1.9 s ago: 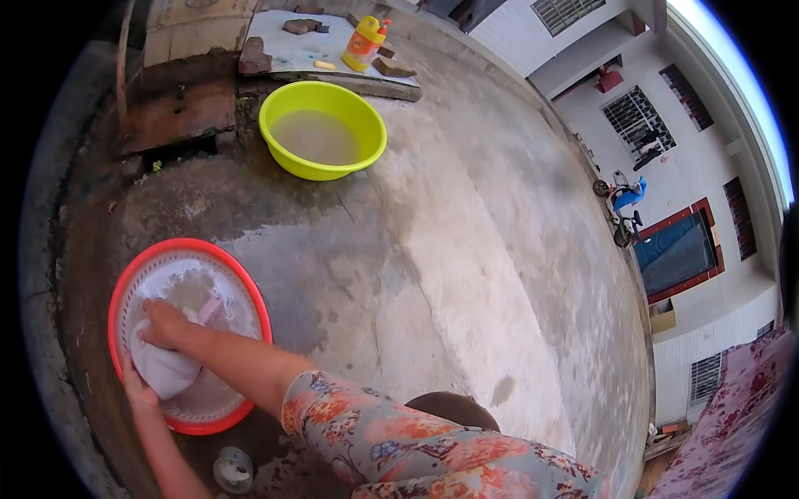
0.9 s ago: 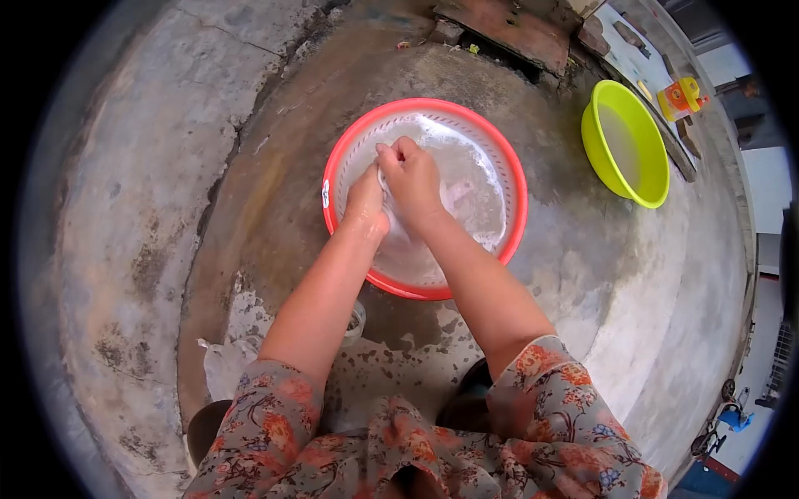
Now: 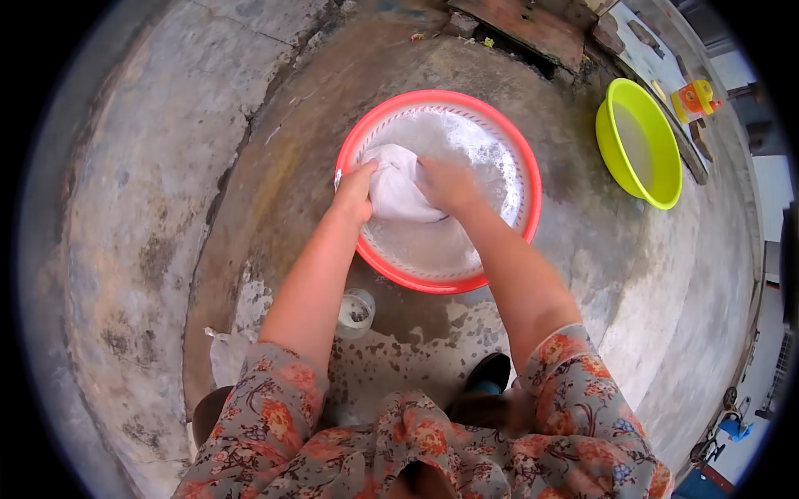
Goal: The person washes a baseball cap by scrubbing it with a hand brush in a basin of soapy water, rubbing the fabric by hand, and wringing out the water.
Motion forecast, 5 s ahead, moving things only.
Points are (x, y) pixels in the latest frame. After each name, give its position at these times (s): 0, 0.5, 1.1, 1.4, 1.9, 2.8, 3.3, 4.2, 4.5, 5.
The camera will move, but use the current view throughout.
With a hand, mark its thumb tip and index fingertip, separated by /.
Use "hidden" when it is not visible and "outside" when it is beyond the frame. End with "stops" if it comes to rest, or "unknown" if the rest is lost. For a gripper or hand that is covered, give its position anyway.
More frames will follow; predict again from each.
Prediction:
white baseball cap with blue whale logo: (399, 186) (408, 183) (412, 185) (425, 172) (406, 182) (407, 134) (402, 204) (335, 115) (343, 108) (346, 99)
left hand: (380, 160)/(385, 160) (373, 149)/(385, 159) (394, 117)/(412, 132) (425, 146)/(432, 127) (455, 193)/(461, 148) (457, 168)/(450, 148) (434, 178)/(446, 146) (374, 136)/(384, 122) (383, 141)/(390, 129) (379, 135)/(385, 114)
right hand: (422, 176)/(433, 159) (416, 163)/(421, 161) (398, 140)/(408, 126) (431, 108)/(437, 109) (364, 105)/(354, 111) (370, 129)/(378, 107) (429, 146)/(395, 134) (378, 162)/(400, 135) (380, 171)/(396, 142) (378, 157)/(383, 143)

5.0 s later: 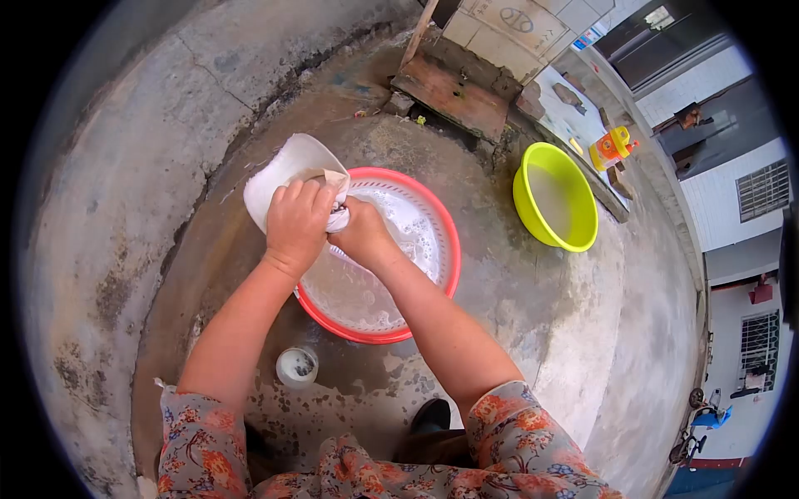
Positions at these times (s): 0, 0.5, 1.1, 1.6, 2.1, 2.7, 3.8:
white baseball cap with blue whale logo: (300, 182) (364, 173) (278, 180) (271, 200) (275, 215) (281, 218) (309, 223)
left hand: (322, 213)/(328, 197) (341, 205)/(325, 185) (307, 181)/(331, 179) (321, 198)/(323, 185) (318, 208)/(326, 192) (316, 217)/(328, 216) (319, 220)/(336, 201)
right hand: (321, 230)/(324, 219) (381, 184)/(384, 167) (334, 213)/(329, 198) (310, 234)/(309, 215) (309, 248)/(307, 237) (308, 260)/(305, 238) (355, 172)/(364, 151)

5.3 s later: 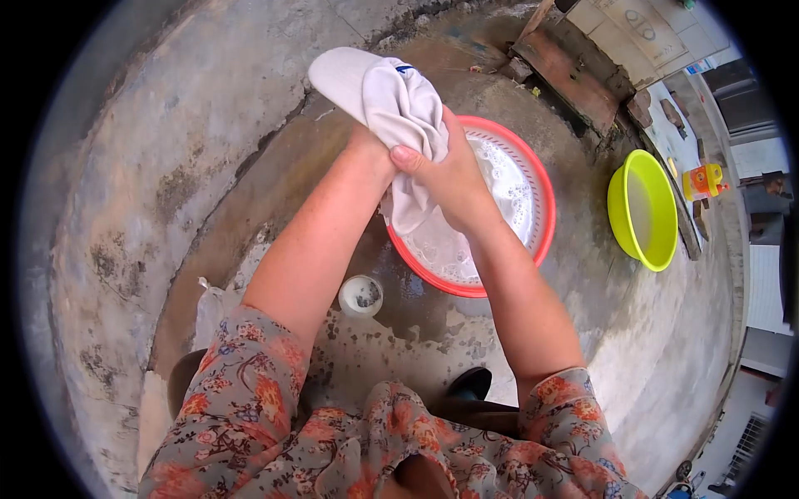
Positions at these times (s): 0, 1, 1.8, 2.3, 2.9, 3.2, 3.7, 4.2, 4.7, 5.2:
white baseball cap with blue whale logo: (392, 112) (402, 81) (384, 115) (392, 100) (457, 87) (459, 78) (472, 98) (470, 130) (454, 125) (406, 58)
pink hand scrub brush: (469, 198) (469, 198) (469, 198) (469, 198) (469, 198) (469, 198) (469, 198) (469, 198) (469, 198) (457, 177)
left hand: (398, 58)/(414, 63) (397, 68)/(413, 57) (406, 101)/(431, 94) (377, 64)/(408, 58) (408, 76)/(446, 84) (394, 52)/(436, 60) (396, 76)/(440, 80) (386, 109)/(429, 103) (427, 94)/(420, 94) (388, 47)/(389, 40)
right hand: (404, 136)/(430, 100) (504, 95)/(446, 75) (470, 108)/(445, 129) (489, 113)/(457, 118) (537, 89)/(541, 57) (533, 88)/(525, 69) (541, 84)/(526, 84) (515, 93)/(501, 102) (502, 91)/(500, 78) (451, 200)/(459, 170)

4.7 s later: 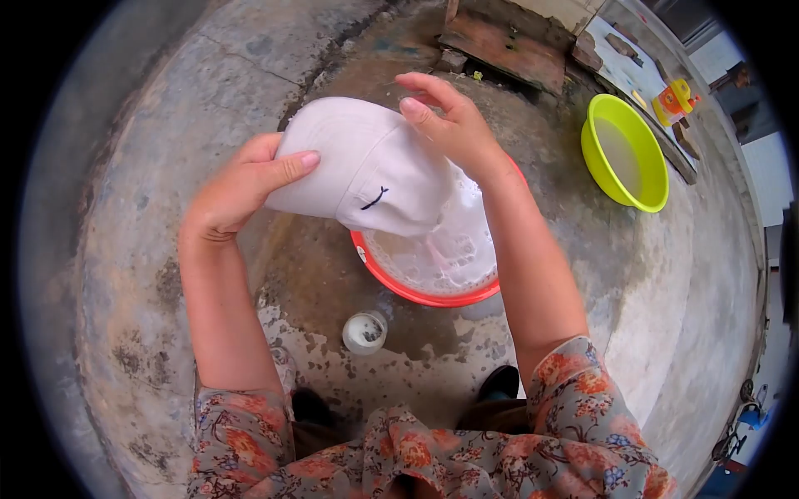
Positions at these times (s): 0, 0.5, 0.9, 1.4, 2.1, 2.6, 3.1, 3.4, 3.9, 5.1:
white baseball cap with blue whale logo: (362, 168) (301, 119) (312, 106) (305, 114) (337, 124) (352, 115) (335, 123) (348, 115) (362, 148) (373, 131)
pink hand scrub brush: (438, 256) (420, 192) (429, 163) (503, 177) (356, 110) (324, 175) (325, 122) (329, 168) (382, 129) (375, 120)
left hand: (317, 155)/(325, 149) (277, 120)/(284, 107) (290, 135)/(290, 102) (294, 136)/(285, 106) (356, 170)/(354, 119) (354, 171)/(350, 120) (362, 169)/(353, 119) (354, 169)/(347, 115) (385, 181)/(383, 132) (380, 176)/(374, 123)
right hand: (408, 108)/(406, 93) (423, 219)/(420, 188) (454, 170)/(442, 144) (499, 174)/(490, 148) (368, 127)/(369, 85) (361, 175)/(349, 127) (360, 138)/(352, 92) (367, 170)/(357, 124) (385, 121)/(384, 89) (391, 121)/(383, 75)

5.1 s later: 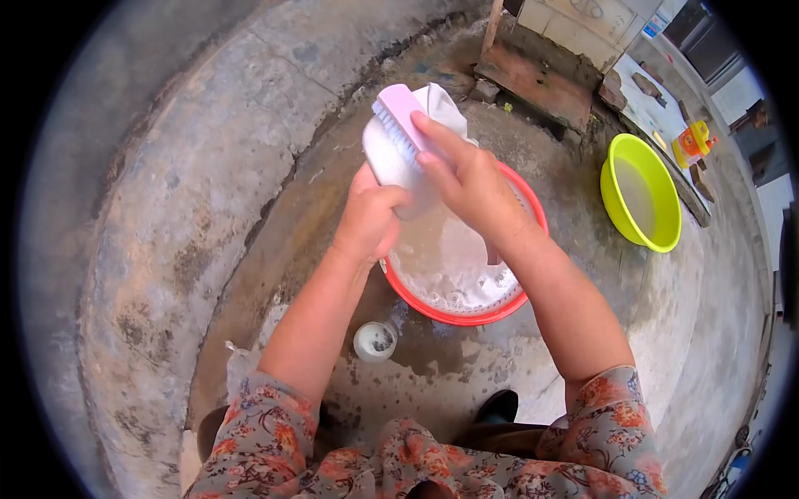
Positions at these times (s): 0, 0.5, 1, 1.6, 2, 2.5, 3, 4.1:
white baseball cap with blue whale logo: (409, 150) (394, 131) (410, 127) (370, 109) (373, 138) (392, 128) (457, 154) (554, 115)
pink hand scrub brush: (418, 140) (437, 170) (516, 112) (504, 173) (494, 233) (513, 237) (514, 219) hidden
left hand: (412, 191)/(411, 143) (365, 170)/(371, 119) (359, 179)/(384, 125) (320, 137)/(330, 98) (336, 128)/(343, 100) (354, 140)/(360, 111) (376, 202)/(388, 171) (349, 208)/(387, 163)
right hand: (427, 143)/(423, 100) (467, 203)/(462, 159) (504, 135)/(506, 90) (510, 184)/(511, 151) (507, 233)/(509, 207) (510, 237)/(508, 227) (555, 122)/(516, 107) (619, 55)/(618, 68)

